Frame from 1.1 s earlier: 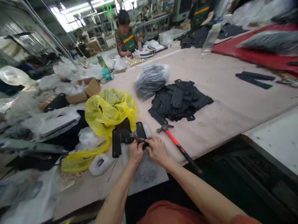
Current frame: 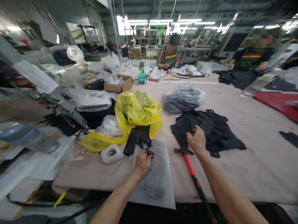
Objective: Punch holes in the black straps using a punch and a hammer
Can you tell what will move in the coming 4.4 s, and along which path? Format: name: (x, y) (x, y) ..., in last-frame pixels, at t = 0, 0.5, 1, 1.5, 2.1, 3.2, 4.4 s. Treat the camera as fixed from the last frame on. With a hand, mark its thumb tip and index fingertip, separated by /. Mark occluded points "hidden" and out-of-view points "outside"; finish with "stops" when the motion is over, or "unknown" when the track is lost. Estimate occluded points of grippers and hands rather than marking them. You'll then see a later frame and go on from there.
red-handled claw hammer: (192, 173) (192, 173) (192, 173) (192, 173) (192, 173) (190, 173) (203, 166)
metal hole punch: (148, 150) (147, 148) (147, 148) (147, 147) (157, 146) (161, 148) (164, 152)
black strap: hidden (144, 134) (147, 135) (163, 166) (163, 169) (163, 175) (163, 175)
left hand: (150, 155)/(153, 154) (149, 154)/(152, 152) (150, 153)/(152, 152) (151, 152)/(152, 151) (163, 150)/(164, 150) (163, 152)/(165, 151) (163, 153)/(164, 153)
right hand: (189, 132)/(196, 125) (143, 142)/(148, 136) (152, 136)/(152, 136) (168, 176)/(168, 165) (168, 179)/(170, 168) (193, 179)/(194, 178) (207, 168)/(212, 175)

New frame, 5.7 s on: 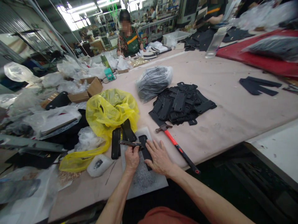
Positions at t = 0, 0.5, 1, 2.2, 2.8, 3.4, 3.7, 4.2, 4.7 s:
black strap: (146, 152) (148, 153) (147, 153) (147, 152) (147, 152) (146, 146) (142, 138) (142, 136) (143, 135)
right hand: (147, 161)/(146, 145) (145, 140)/(143, 136) (145, 140)/(144, 140) (188, 144)/(188, 144) (194, 171)/(193, 167) (149, 161)/(148, 146) (143, 151)/(144, 135) (146, 149)/(145, 136) (146, 149)/(145, 136)

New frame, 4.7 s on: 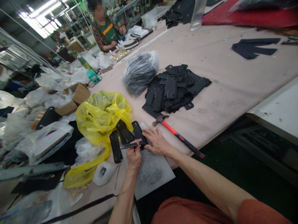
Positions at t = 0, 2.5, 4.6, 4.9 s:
red-handled claw hammer: (177, 134) (175, 119) (184, 146) (184, 146)
metal hole punch: (133, 145) (140, 139) (127, 143) (127, 148)
left hand: (139, 144)/(140, 141) (142, 145)/(143, 144) (136, 145)/(137, 143) (132, 149)/(134, 147)
right hand: (145, 147)/(142, 134) (168, 146)/(179, 149) (143, 147)/(141, 141) (147, 147)/(143, 140)

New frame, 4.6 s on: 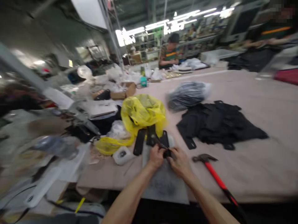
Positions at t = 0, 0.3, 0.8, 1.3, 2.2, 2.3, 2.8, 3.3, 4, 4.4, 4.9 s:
metal hole punch: (159, 143) (155, 147) (152, 148) (154, 147) (149, 147) (149, 146) (149, 146) (152, 153) (160, 141) (163, 144) (165, 144)
black strap: (165, 143) (167, 145) (167, 146) (217, 122) stops
black strap: hidden (156, 136) (156, 136) (156, 136) (156, 137) (159, 141) (166, 160) (168, 161) (172, 166) stops
left hand: (166, 149)/(167, 149) (159, 151)/(161, 150) (156, 150)/(159, 150) (157, 151)/(159, 150) (154, 150)/(155, 150) (154, 149)/(155, 149) (155, 149)/(155, 150) (159, 154)/(159, 156) (166, 145)/(167, 145) (168, 147)/(170, 147) (169, 147)/(171, 146)
right hand: (170, 156)/(169, 149) (172, 158)/(171, 150) (173, 151)/(177, 143) (204, 131)/(205, 127) (167, 142)/(165, 143) (174, 144)/(169, 144) (180, 154)/(169, 144) (166, 166)/(169, 150) (174, 173)/(172, 156) (175, 172)/(175, 155) (174, 172)/(175, 155)

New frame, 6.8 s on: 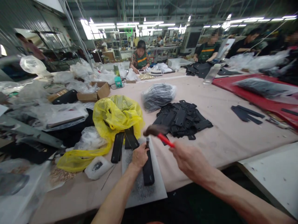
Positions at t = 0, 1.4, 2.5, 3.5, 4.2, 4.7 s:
red-handled claw hammer: (172, 145) (187, 166) stops
metal hole punch: (147, 143) (144, 145) (135, 147) (142, 150) stops
black strap: (148, 167) (148, 167) (147, 145) (148, 143) stops
right hand: (175, 144)/(180, 150) (163, 169)/(162, 156) (148, 161)/(146, 149) (151, 157)/(151, 149) stops

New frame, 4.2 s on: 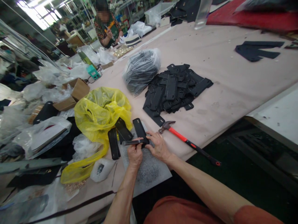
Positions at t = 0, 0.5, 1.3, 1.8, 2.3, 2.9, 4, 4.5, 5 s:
red-handled claw hammer: (187, 141) (187, 141) (184, 145) (214, 73) (191, 110) (181, 132) (182, 140) stops
metal hole punch: (134, 142) (135, 142) (140, 138) (142, 136) (142, 136) (142, 136) (129, 146) stops
black strap: (140, 131) (140, 131) (138, 132) (138, 132) (138, 132) (138, 132) (140, 134) (141, 128) (148, 120)
left hand: (140, 143)/(142, 140) (140, 142)/(143, 139) (142, 143)/(144, 140) (143, 143)/(144, 142) (143, 143)/(144, 141) (143, 143)/(144, 141) (132, 147)/(135, 145) (132, 149)/(136, 146) (133, 151)/(134, 145)
right hand: (147, 145)/(145, 138) (147, 145)/(145, 138) (184, 148)/(187, 148) (185, 120)/(181, 121) (172, 139)/(176, 144) (176, 140)/(184, 145) (149, 144)/(145, 139) (147, 135)/(147, 131) (144, 118)/(147, 113)

